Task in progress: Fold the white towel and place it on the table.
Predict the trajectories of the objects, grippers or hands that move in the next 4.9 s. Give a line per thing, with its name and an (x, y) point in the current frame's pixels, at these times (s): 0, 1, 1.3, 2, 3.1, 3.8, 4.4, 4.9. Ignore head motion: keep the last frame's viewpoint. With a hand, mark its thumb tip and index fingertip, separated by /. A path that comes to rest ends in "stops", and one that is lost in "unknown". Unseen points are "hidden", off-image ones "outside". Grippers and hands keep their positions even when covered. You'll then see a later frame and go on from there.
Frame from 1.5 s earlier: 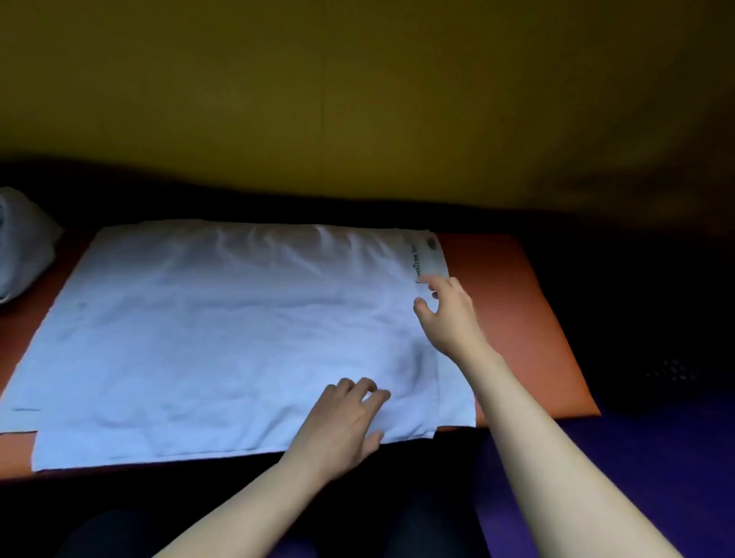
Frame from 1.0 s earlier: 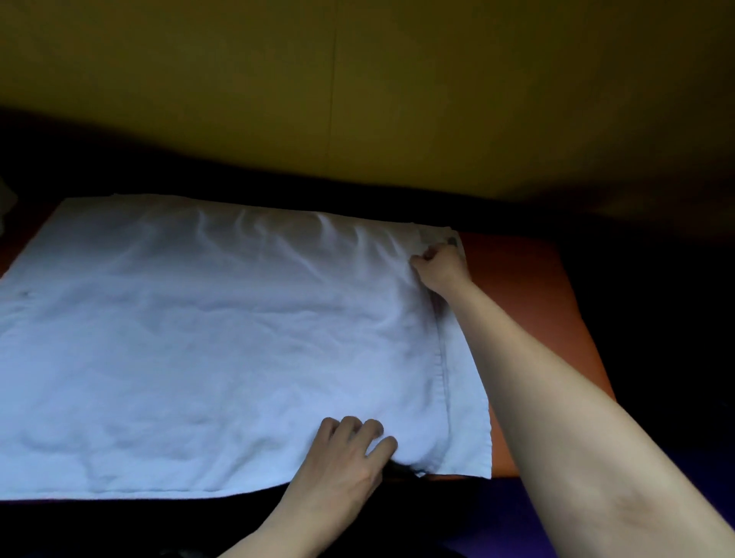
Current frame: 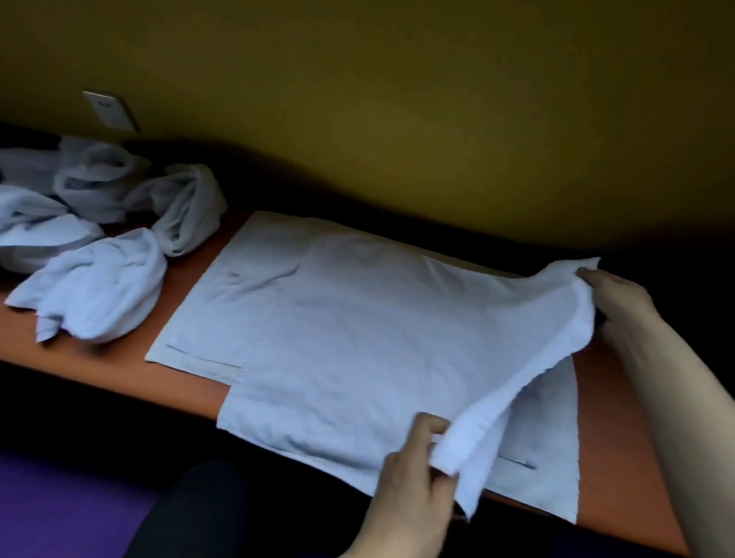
white towel: (396, 357) (335, 344) (336, 351) (315, 423) (348, 347) (353, 350) (298, 333) (292, 333)
left hand: (453, 455)/(457, 438) (223, 411)/(206, 432) (233, 416)/(222, 423) (200, 497)/(208, 492) (294, 269)/(283, 263) (345, 365)/(355, 332) (271, 366)/(267, 342) (263, 345)/(252, 342)
right hand: (576, 270)/(574, 271) (382, 362)/(379, 353) (384, 462)/(389, 484) (422, 534)/(421, 515) (438, 291)/(435, 306) (416, 368)/(422, 374) (312, 325)/(314, 312) (334, 325)/(348, 320)

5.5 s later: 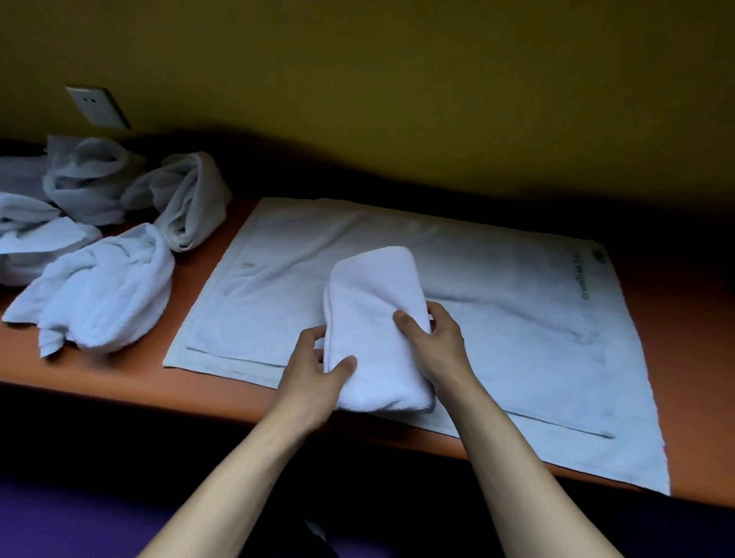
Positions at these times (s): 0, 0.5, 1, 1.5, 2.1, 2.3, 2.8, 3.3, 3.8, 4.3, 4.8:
white towel: (376, 328) (559, 351) (656, 333) (656, 317) (680, 299) (681, 296) (681, 283) (690, 281) stops
white towel with green lettering: (459, 311) (459, 311) (459, 311) (459, 311) (459, 311) (459, 311) (459, 311) (459, 311) (478, 307) (475, 307) (488, 302)
left hand: (352, 359)/(335, 331) (603, 399)/(579, 334) (694, 384)/(692, 353) (691, 370)/(690, 341) (637, 274)/(653, 259) (693, 323)/(702, 303) (664, 308)/(690, 282) (580, 437)/(580, 386) (583, 391)/(574, 388) (609, 424)/(590, 403) (604, 386)/(587, 392)
right hand: (401, 311)/(407, 307) (639, 344)/(640, 341) outside (727, 372)/(727, 347) (734, 327)/(723, 312) (730, 335)/(729, 311) (712, 324)/(728, 295) (620, 358)/(608, 345) (591, 302)/(598, 318) (574, 286)/(574, 290) (600, 276)/(594, 274)

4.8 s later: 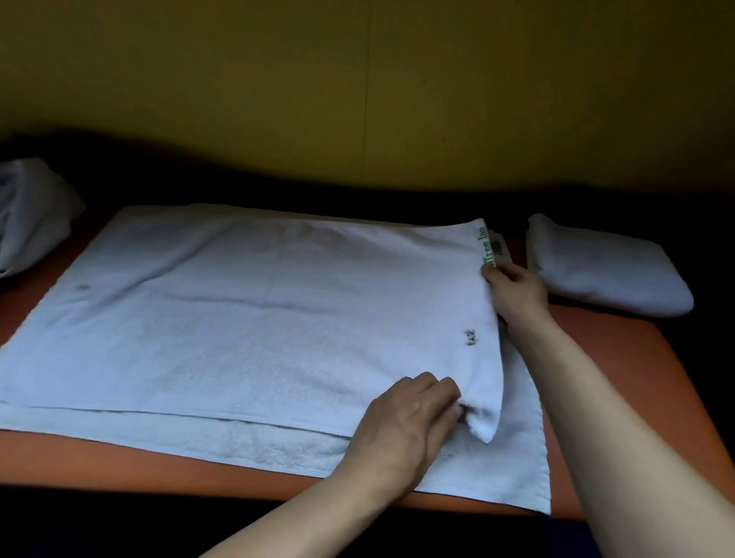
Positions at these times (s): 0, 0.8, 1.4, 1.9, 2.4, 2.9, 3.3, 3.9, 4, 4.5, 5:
white towel with green lettering: (270, 316) (222, 354) (168, 356) (216, 347) (175, 353) (119, 449) (143, 409) (201, 352) (209, 350) (193, 358) (84, 345)
left hand: (458, 401)/(447, 408) (309, 392)/(339, 360) outside (57, 384)/(35, 373) (6, 393)/(19, 403) outside outside (79, 292)/(80, 306) (92, 292)/(89, 301) (97, 430)/(125, 385) (55, 395)/(75, 357)
right hand: (484, 267)/(479, 266) (449, 217)/(452, 224) (171, 182)/(173, 181) (245, 344)/(244, 340) (255, 442)/(264, 455) (278, 527)/(276, 534) (293, 468)/(294, 437) (308, 279)/(314, 299) (309, 277)/(317, 294) (293, 362)/(316, 366) (111, 314)/(118, 313)

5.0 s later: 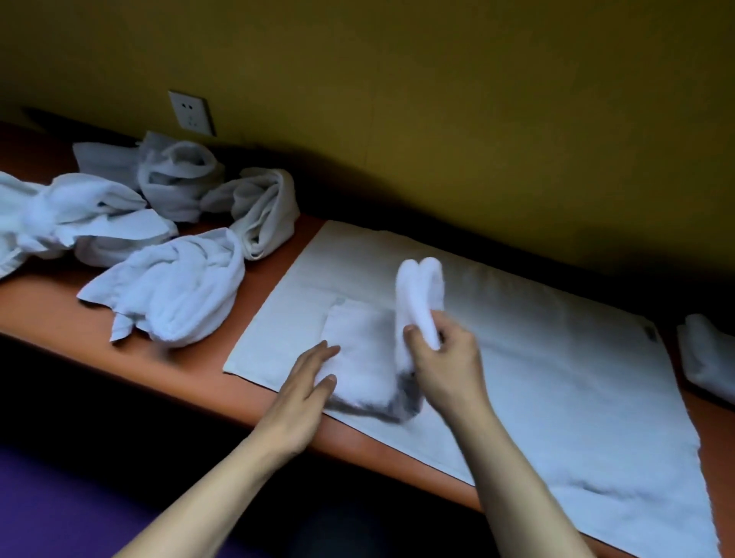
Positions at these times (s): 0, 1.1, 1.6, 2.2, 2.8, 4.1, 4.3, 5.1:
white towel with green lettering: (385, 345) (424, 361) (659, 466) outside outside stops
off-white stained towel: (505, 368) (505, 368) (505, 368) (505, 368) (557, 406) (511, 376) (453, 364) (359, 351)
left hand: (334, 375)/(344, 347) (398, 374)/(399, 363) (680, 504)/(657, 459) outside outside (683, 456)/(618, 464) (508, 378)/(478, 404) (227, 339)/(225, 352)
right hand: (413, 328)/(411, 327) (466, 375)/(468, 367) outside outside outside (699, 300)/(694, 290) (585, 234)/(585, 222) (367, 282)/(364, 263)

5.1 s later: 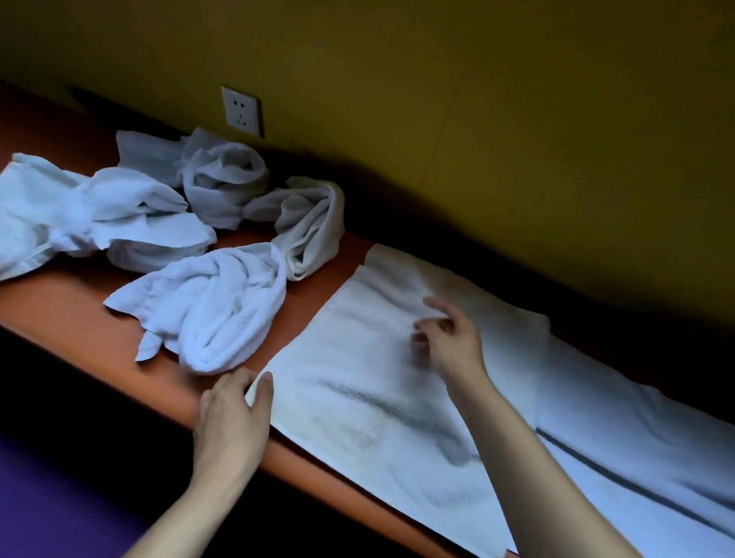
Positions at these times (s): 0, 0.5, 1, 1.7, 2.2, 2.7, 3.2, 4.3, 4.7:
off-white stained towel: (402, 397) (406, 398) (386, 376) (417, 394) (472, 455) outside (490, 481) (438, 396) (440, 394)
left hand: (267, 377)/(263, 390) (287, 400)/(273, 402) (292, 385)/(270, 395) (287, 393)/(265, 386) (289, 441)/(273, 436) outside (314, 458)/(311, 445) (427, 423)/(424, 383) (395, 409)/(390, 371)
right hand: (427, 327)/(424, 304) (443, 299)/(437, 293) (401, 254)/(405, 249) (504, 464)/(530, 462) outside outside (656, 488)/(656, 494) (529, 398)/(543, 402) (519, 381)/(518, 379)

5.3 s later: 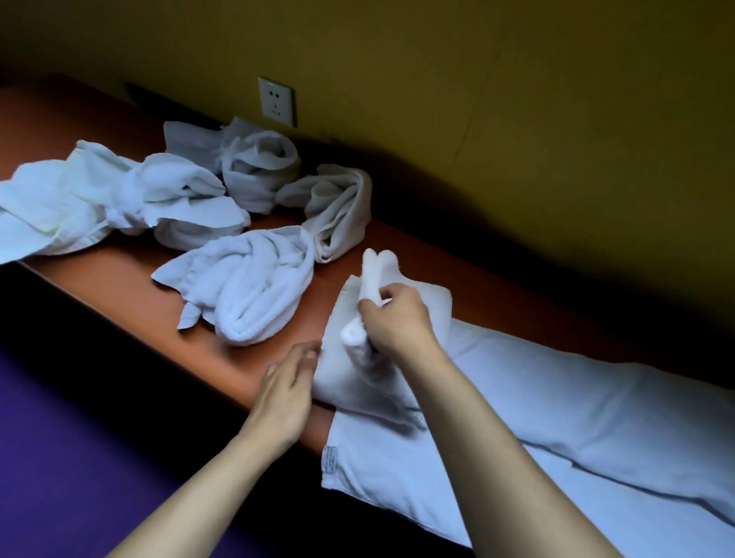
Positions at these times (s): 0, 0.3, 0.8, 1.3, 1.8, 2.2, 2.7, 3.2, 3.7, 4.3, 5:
off-white stained towel: (379, 345) (383, 344) (392, 353) (555, 404) outside outside outside outside stops
white towel with small label: (546, 443) (546, 443) (546, 443) (546, 443) (546, 443) (546, 443) (546, 443) (546, 443) (465, 406) (442, 406) (424, 380)
left hand: (316, 351)/(324, 344) (336, 333)/(325, 338) (356, 367)/(345, 371) (514, 419)/(496, 370) outside outside outside (567, 482)/(529, 430) (458, 380)/(438, 334) (485, 319)/(466, 279) (685, 532)/(682, 488)
right hand: (361, 300)/(364, 303) (431, 319)/(427, 316) (425, 340)/(431, 339) (626, 409)/(621, 398) outside outside outside outside (656, 542)/(667, 485) (651, 541)/(678, 489) outside

